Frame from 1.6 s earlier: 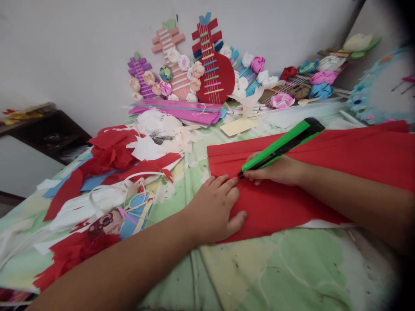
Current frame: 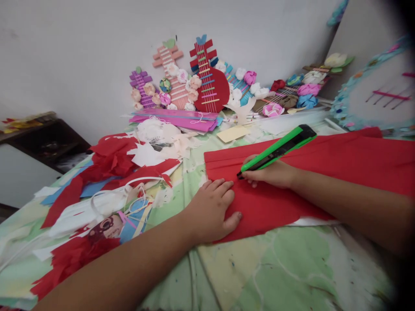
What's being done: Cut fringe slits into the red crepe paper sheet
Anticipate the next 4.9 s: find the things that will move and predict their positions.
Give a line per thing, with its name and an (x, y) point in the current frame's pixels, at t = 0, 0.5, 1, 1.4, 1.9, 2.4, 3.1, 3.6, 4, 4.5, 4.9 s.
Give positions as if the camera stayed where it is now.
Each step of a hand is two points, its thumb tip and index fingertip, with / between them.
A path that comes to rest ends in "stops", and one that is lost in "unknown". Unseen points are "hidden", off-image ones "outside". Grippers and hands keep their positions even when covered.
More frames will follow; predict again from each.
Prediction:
green and black utility knife: (278, 150) (273, 151) (267, 152) (266, 155) (275, 151) (264, 151) (263, 150) (269, 146) stops
left hand: (239, 215)/(233, 196) (240, 215)/(233, 199) (241, 216)/(237, 189) stops

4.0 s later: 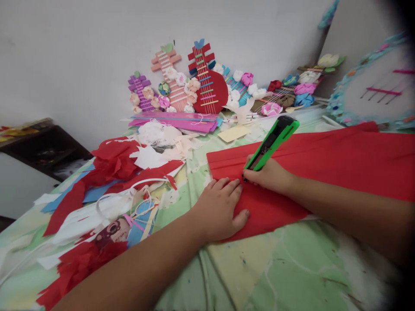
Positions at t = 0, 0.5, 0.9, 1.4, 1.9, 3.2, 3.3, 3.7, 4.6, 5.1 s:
green and black utility knife: (272, 144) (271, 146) (271, 146) (273, 144) (271, 145) (270, 146) (267, 146) (273, 145) (273, 144) (263, 150)

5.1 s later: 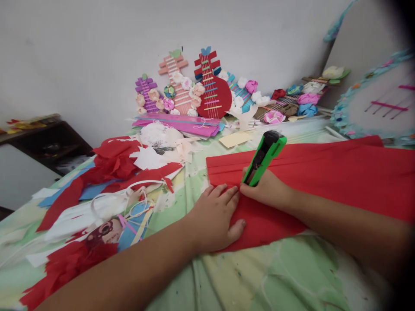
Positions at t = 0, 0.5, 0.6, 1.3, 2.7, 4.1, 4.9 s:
right hand: (240, 185)/(249, 186) (246, 184)/(250, 184) (245, 185)/(250, 186) (246, 183)/(249, 184) (239, 187)/(251, 187) (238, 190)/(251, 190) (237, 198)/(246, 194)

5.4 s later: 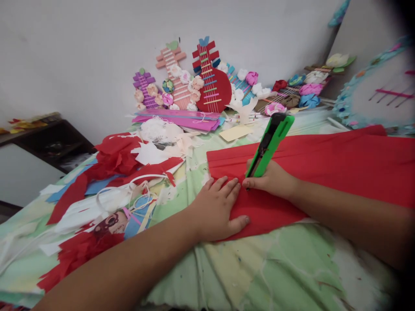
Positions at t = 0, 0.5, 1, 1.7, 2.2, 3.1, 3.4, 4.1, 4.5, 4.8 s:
green and black utility knife: (269, 146) (266, 149) (266, 151) (263, 149) (264, 151) (263, 150) (266, 147) (260, 150) (262, 154) (263, 152)
right hand: (239, 181)/(250, 179) (238, 185)/(247, 185) (236, 184)/(247, 183) (238, 182)/(246, 183) (239, 184)/(254, 185) (236, 181)/(250, 180) (239, 180)/(252, 181) (239, 186)/(244, 186) (240, 189)/(249, 189) (239, 186)/(246, 186)

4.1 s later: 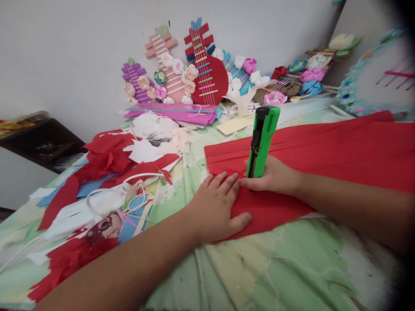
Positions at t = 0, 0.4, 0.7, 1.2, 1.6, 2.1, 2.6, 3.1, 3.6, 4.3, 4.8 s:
green and black utility knife: (262, 143) (263, 147) (265, 145) (269, 141) (268, 142) (267, 146) (270, 148) (272, 150) (285, 130) (277, 150) (279, 155)
right hand: (239, 182)/(245, 182) (241, 186)/(250, 185) (239, 182)/(246, 182) (239, 179)/(251, 178) (242, 186)/(252, 184) (243, 190)/(256, 187) (243, 188)/(257, 187) (240, 186)/(252, 184) (241, 177)/(255, 178) (246, 188)/(257, 190) (248, 196)/(264, 193)

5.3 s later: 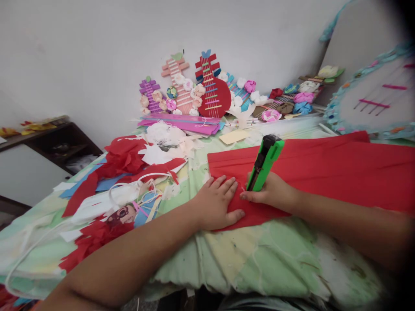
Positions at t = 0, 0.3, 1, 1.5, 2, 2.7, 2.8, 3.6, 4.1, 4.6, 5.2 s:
green and black utility knife: (265, 163) (269, 164) (282, 146) (268, 155) (272, 162) (272, 163) (275, 163) (272, 158) (285, 160) stops
right hand: (240, 196)/(254, 194) (240, 195)/(254, 191) (243, 175)/(248, 177) (244, 190)/(251, 193) (244, 196)/(256, 196) (241, 197)/(256, 198) (241, 197)/(258, 198) (244, 196)/(253, 196) (250, 195)/(259, 199) (246, 194)/(259, 196) (246, 201)/(260, 197)

